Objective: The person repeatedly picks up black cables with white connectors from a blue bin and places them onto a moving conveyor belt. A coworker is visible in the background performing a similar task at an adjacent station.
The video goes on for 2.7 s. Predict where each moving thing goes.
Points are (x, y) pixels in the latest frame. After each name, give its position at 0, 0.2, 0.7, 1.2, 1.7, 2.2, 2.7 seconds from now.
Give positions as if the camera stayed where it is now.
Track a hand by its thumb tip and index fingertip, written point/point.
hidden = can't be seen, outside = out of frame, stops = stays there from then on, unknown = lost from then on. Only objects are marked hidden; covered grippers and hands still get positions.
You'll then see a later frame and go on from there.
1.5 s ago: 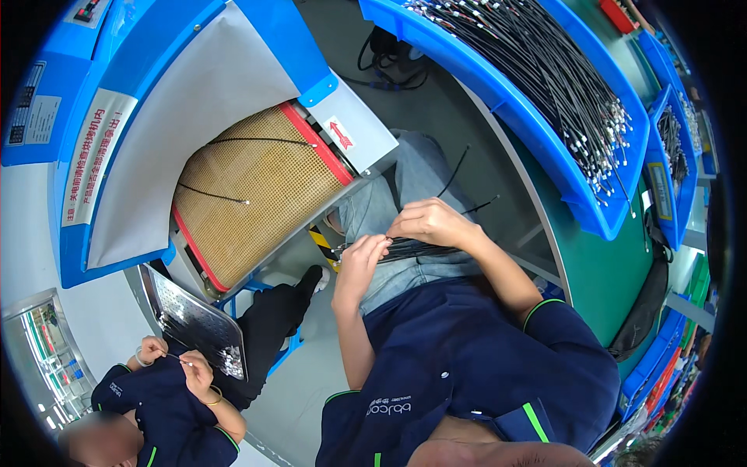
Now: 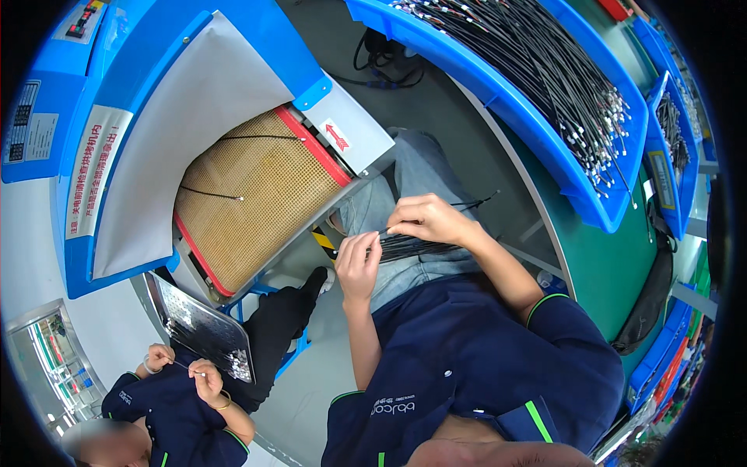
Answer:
black cable with white connectors: (427, 215) (421, 218) (377, 206) (373, 204) (372, 211) (373, 216) (372, 221)
left hand: (376, 238)/(374, 233) (371, 240)/(369, 235) (318, 255)/(315, 253) (318, 258)/(314, 257) (317, 261)/(314, 260) (317, 264)/(313, 263) (312, 265)/(309, 264)
right hand: (393, 232)/(394, 225) (394, 232)/(394, 225) (440, 195)/(437, 186) (439, 191)/(440, 183) (443, 193)/(443, 185) (443, 196)/(444, 189) (444, 202)/(445, 197)

